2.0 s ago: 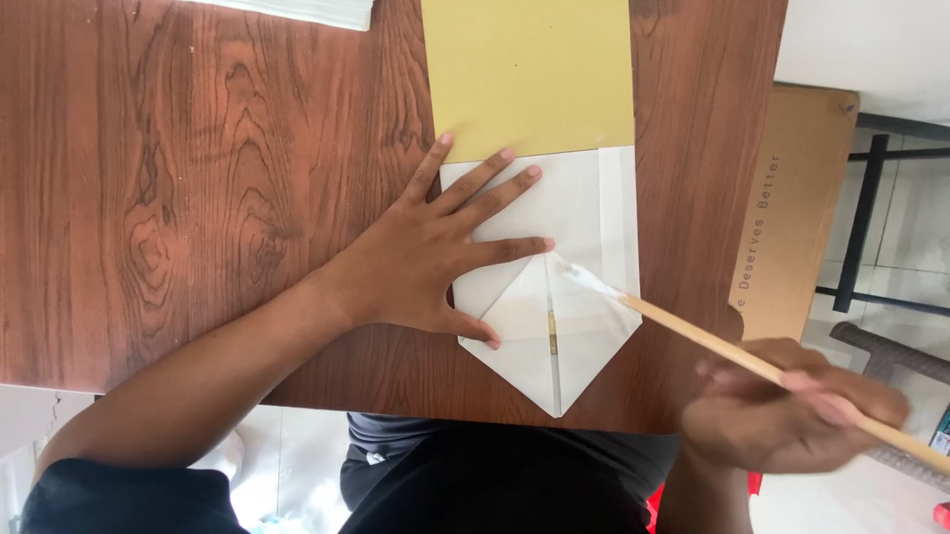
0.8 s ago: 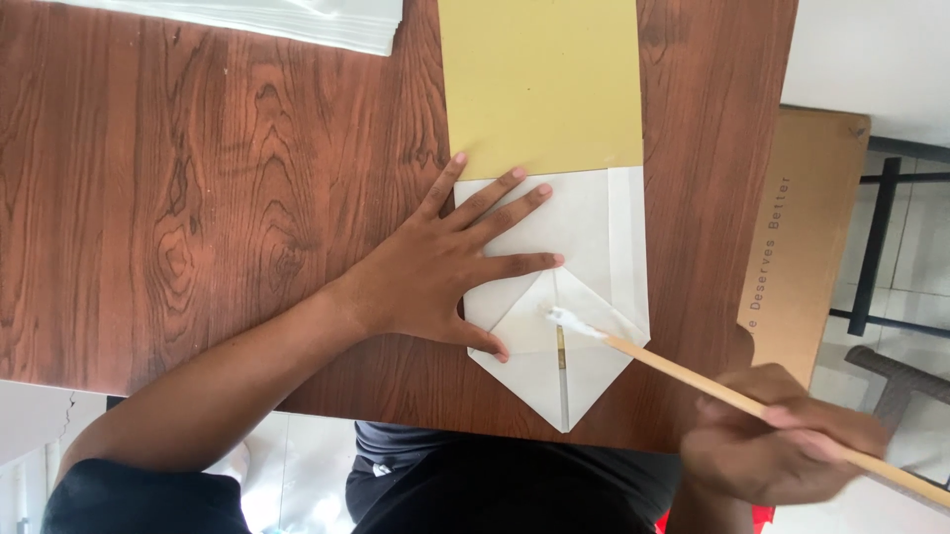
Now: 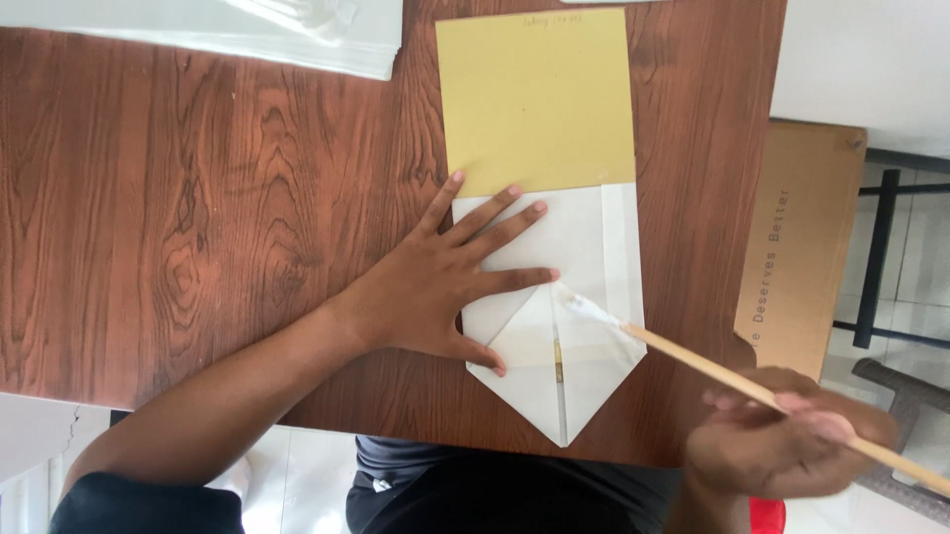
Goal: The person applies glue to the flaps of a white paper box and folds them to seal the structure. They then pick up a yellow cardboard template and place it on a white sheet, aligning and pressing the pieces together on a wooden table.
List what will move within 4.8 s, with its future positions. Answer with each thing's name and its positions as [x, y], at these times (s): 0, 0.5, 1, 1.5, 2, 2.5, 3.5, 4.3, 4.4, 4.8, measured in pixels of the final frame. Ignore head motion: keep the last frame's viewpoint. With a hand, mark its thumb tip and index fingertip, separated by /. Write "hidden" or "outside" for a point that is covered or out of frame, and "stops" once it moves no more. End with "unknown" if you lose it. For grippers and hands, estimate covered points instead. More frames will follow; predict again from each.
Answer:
wooden glue stick: [754, 390] [874, 112] hidden hidden hidden hidden hidden hidden hidden hidden
white paper bag: [551, 303] [556, 305] [537, 316] stops
left hand: [510, 376]/[559, 273] [515, 373]/[560, 272] [491, 368]/[534, 289] [507, 338]/[513, 302] [503, 302]/[513, 313] [520, 338]/[497, 335] [519, 346]/[510, 332] [510, 373]/[499, 367] [517, 372]/[499, 366] [523, 426]/[523, 364]
right hand: [845, 435]/[799, 390] outside [759, 24]/[759, 19] [637, 278]/[632, 274] [566, 333]/[573, 334] [563, 346]/[554, 358] [565, 354]/[553, 359] [557, 401]/[541, 379] [556, 399]/[542, 379] [540, 424]/[560, 379]

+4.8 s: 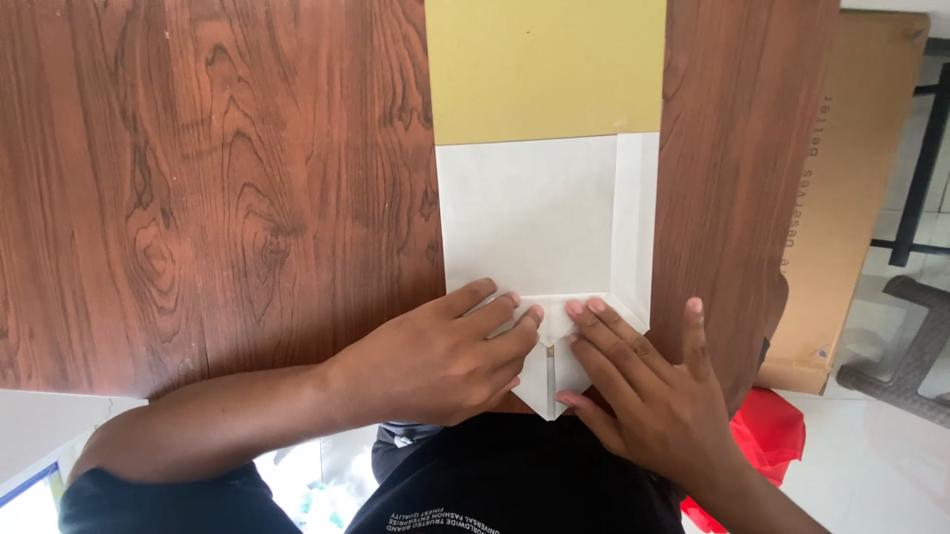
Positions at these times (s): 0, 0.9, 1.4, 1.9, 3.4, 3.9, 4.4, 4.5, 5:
wooden glue stick: hidden hidden outside outside [695, 519] [687, 502] [705, 520] [724, 525] [730, 517]
white paper bag: [546, 267] [542, 274] [544, 308] [541, 318] [543, 254] stops
left hand: [534, 395]/[531, 328] [534, 352]/[542, 336] [508, 291]/[506, 294] [508, 296]/[495, 289] [511, 352]/[533, 297] [514, 359]/[527, 299] [517, 358]/[531, 302] stops
right hand: [553, 389]/[574, 339] [711, 246]/[693, 214] outside outside outside outside outside outside outside

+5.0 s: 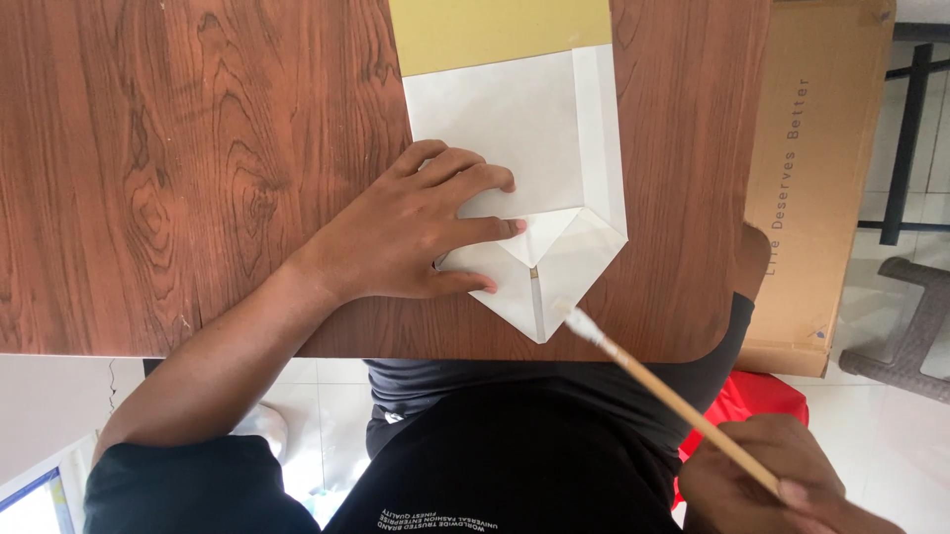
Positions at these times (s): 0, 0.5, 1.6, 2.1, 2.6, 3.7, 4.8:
wooden glue stick: [712, 433] [742, 411] [702, 438] [717, 419] outside hidden hidden
left hand: [500, 286]/[513, 233] [499, 287]/[514, 234] [496, 287]/[510, 236] [495, 286]/[511, 233] [489, 281]/[512, 230] [504, 301]/[524, 253] [513, 270]/[526, 259]
right hand: [804, 485]/[740, 490] [813, 430]/[862, 446] [770, 428]/[748, 475] [846, 467]/[789, 431] outside [607, 300]/[638, 300] [549, 335]/[571, 338]

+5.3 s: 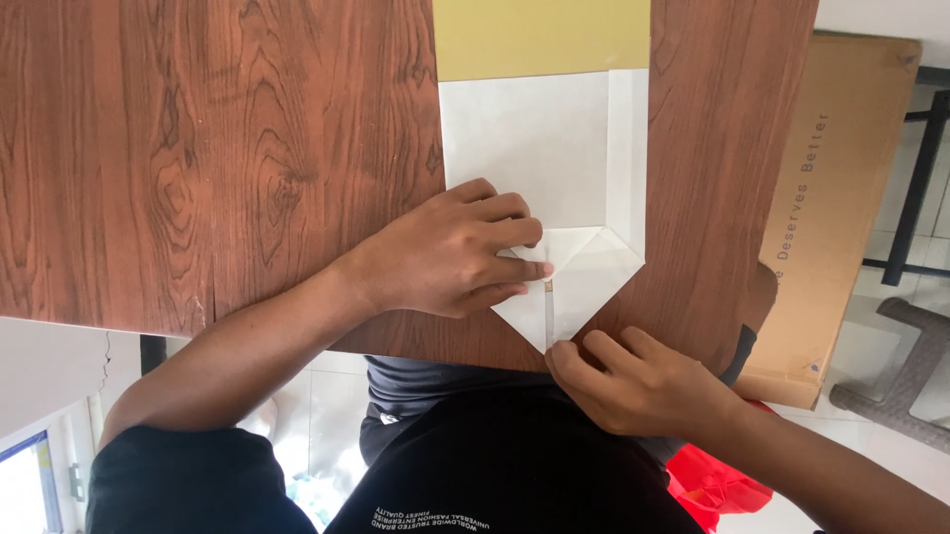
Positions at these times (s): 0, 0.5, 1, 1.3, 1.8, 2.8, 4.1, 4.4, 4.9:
white paper bag: [545, 208] [545, 198] [547, 203] [547, 203] [547, 202] [547, 191] stops
left hand: [531, 283]/[543, 271] [527, 278]/[545, 270] [527, 277]/[548, 269] [529, 277]/[545, 268] [531, 303]/[544, 268] [505, 297]/[547, 270] [505, 302]/[533, 272] stops
right hand: [566, 353]/[567, 350] [567, 315]/[578, 314] [572, 341]/[542, 341] [563, 343]/[548, 344] [563, 334]/[550, 340] [554, 288]/[554, 293] [550, 259]/[553, 263] [543, 260]/[571, 262] [577, 277]/[584, 287]

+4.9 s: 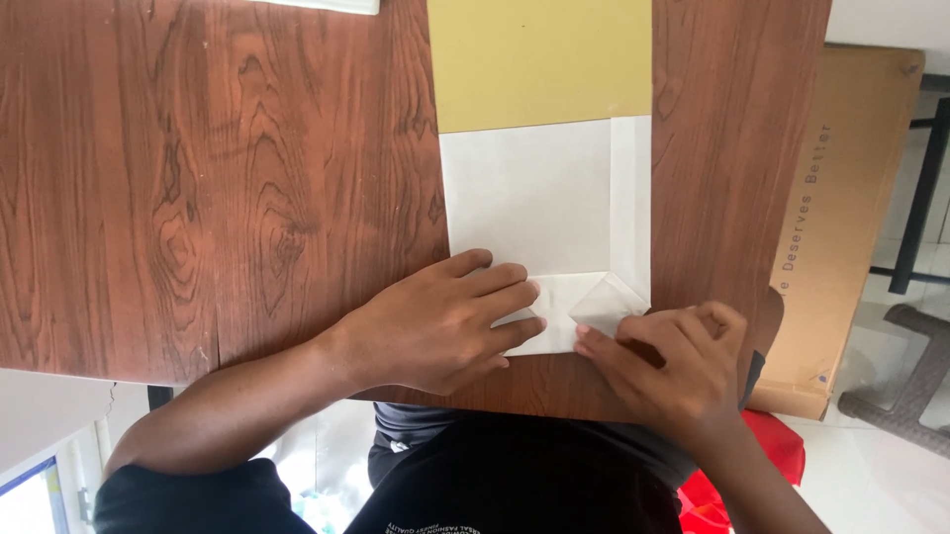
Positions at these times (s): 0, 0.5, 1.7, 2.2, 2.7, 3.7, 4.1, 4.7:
white paper bag: [548, 237] [547, 235] [543, 239] [543, 241] [547, 245] [567, 379] [513, 379] [659, 374]
yellow cardboard template: [545, 102] [545, 102] [540, 101] [540, 100] [542, 105] [530, 250] [423, 325] outside
left hand: [511, 359]/[536, 321] [522, 356]/[553, 319] [563, 335]/[552, 317] [560, 334]/[587, 320] [563, 399]/[563, 360] outside/[459, 468] outside/[333, 514] outside
right hand: [580, 326]/[588, 339] [595, 313]/[577, 323] [590, 380]/[594, 339] [588, 317]/[592, 296] [586, 382]/[589, 360] [598, 479]/[589, 522] [590, 478]/[575, 459] [714, 478]/[704, 469]

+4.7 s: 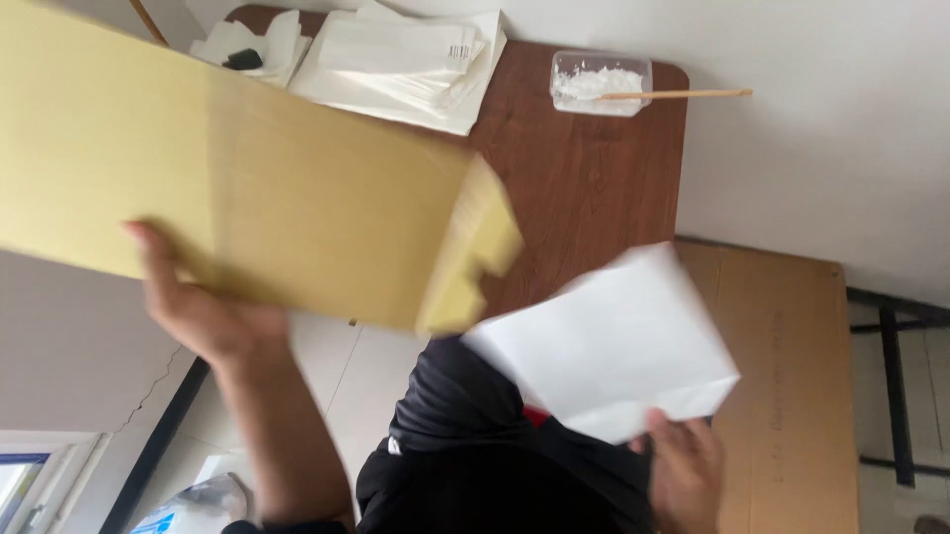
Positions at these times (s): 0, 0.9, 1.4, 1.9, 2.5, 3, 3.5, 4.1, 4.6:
white paper bag: [612, 349] [619, 209] [582, 161] [449, 97] [280, 16] [279, 10] [263, 38] stops
yellow cardboard template: [245, 185] [583, 246] stops
black charger plug: [243, 61] [243, 61] [243, 61] [249, 70] [255, 65] [218, 39] [248, 31] [262, 59] [262, 59]
bunch of printed white paper sleeves: [401, 53] [401, 53] [401, 53] [401, 53] [401, 53] [401, 53] [401, 53] [401, 53] [423, 58]
left hand: [165, 223]/[187, 183] [571, 281]/[566, 286] [350, 120]/[362, 112] [245, 82]/[216, 41] [235, 57]/[226, 53] [229, 49]/[205, 43] [253, 46]/[236, 24] [366, 79]/[367, 53] [416, 109]/[437, 78]
right hand: [650, 417]/[645, 420] [612, 309]/[599, 341] [624, 212]/[625, 230] unknown

